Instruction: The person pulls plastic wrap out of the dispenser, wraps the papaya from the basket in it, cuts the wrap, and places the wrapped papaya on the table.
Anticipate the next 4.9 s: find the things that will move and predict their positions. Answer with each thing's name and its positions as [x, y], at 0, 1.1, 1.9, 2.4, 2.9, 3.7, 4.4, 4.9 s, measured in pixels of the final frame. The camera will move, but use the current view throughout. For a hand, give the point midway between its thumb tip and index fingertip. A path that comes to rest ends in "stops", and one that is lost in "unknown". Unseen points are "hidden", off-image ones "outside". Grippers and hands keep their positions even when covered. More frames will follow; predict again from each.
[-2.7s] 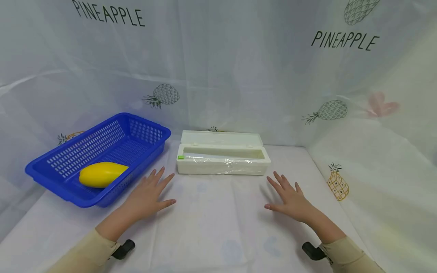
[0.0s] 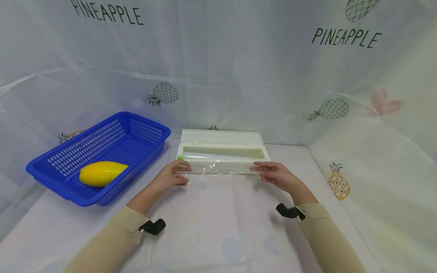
clear plastic wrap: [222, 165] [224, 147] [227, 136] [226, 136] [226, 131] [227, 126] [228, 118] [228, 113]
left hand: [188, 175] [189, 141] [191, 124] [187, 124] [184, 118] [182, 109] [180, 97] [177, 87]
right hand: [259, 170] [266, 144] [276, 126] [271, 124] [277, 118] [280, 108] [285, 96] [287, 86]

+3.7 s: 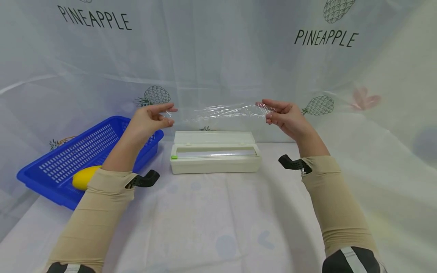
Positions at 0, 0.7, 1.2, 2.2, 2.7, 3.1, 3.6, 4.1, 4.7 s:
clear plastic wrap: [217, 125] [217, 118] [217, 113] [216, 102] [215, 96] [218, 103] [220, 111] [221, 117] [221, 123]
left hand: [173, 110] [170, 99] [166, 89] [159, 72] [153, 63] [165, 75] [164, 94] [159, 103] [151, 103]
right hand: [267, 107] [270, 95] [272, 86] [275, 65] [277, 56] [284, 71] [292, 94] [296, 103] [308, 111]

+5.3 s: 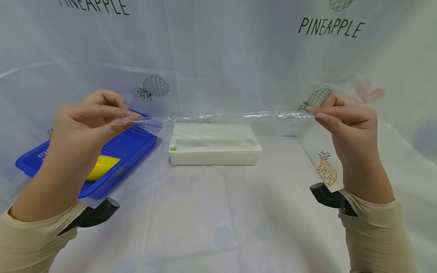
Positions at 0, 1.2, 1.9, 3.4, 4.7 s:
clear plastic wrap: [218, 127] [216, 197] [214, 203] [209, 219] [212, 220]
left hand: [130, 117] [152, 225] [159, 253] [151, 260] [100, 163]
right hand: [317, 115] [278, 196] [262, 231] [253, 239] [232, 198]

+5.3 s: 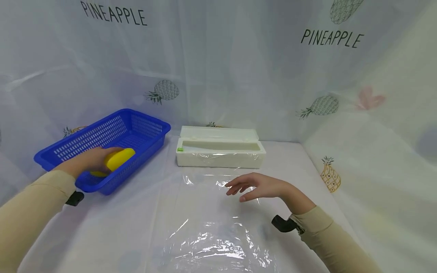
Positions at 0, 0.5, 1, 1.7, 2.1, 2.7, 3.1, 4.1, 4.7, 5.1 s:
yellow papaya: [115, 161] [116, 150] [157, 147] [217, 183] [219, 186] stops
left hand: [113, 162] [111, 151] [153, 151] [213, 186] [211, 186] [210, 185] [198, 185] [165, 266] [170, 269] [169, 253]
right hand: [234, 195] [234, 191] [234, 183] [230, 182] [232, 187] [234, 187] [244, 186] [269, 270] [273, 269] [274, 244]

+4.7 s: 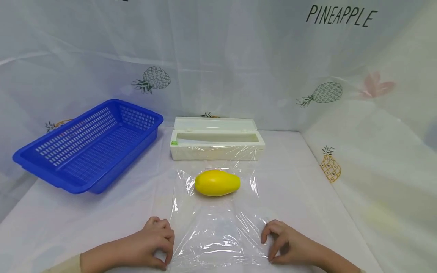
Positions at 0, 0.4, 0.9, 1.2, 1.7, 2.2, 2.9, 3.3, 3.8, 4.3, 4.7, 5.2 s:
clear plastic wrap: [215, 212] [217, 209] [217, 201] [217, 191] [218, 180] [218, 175] [218, 170] [217, 171] [217, 175] [217, 179] stops
left hand: [166, 272] [165, 259] [158, 233] [161, 217] [169, 184] [174, 165] [183, 156] [183, 159] [184, 173] [184, 183] [186, 186] [187, 187]
right hand: [273, 267] [275, 244] [280, 221] [277, 215] [274, 179] [267, 158] [252, 153] [250, 160] [248, 173] [251, 185] [250, 191] [250, 171]

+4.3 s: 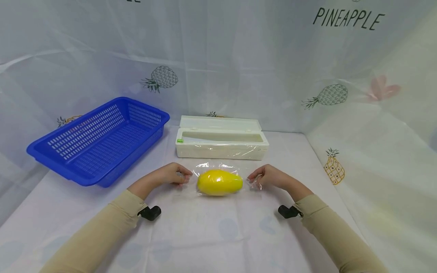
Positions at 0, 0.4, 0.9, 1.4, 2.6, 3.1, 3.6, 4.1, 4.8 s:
yellow papaya: [220, 182] [220, 182] [220, 182] [220, 181] [222, 181] [222, 181] [223, 178] [220, 176] [221, 170]
clear plastic wrap: [221, 177] [221, 178] [222, 177] [220, 177] [222, 177] [222, 177] [223, 173] [220, 170] [221, 166]
left hand: [189, 181] [191, 183] [191, 184] [192, 186] [214, 182] [215, 182] [216, 180] [213, 174] [216, 172]
right hand: [255, 184] [253, 190] [254, 170] [218, 180] [220, 176] [223, 177] [223, 178] [227, 180] [228, 171]

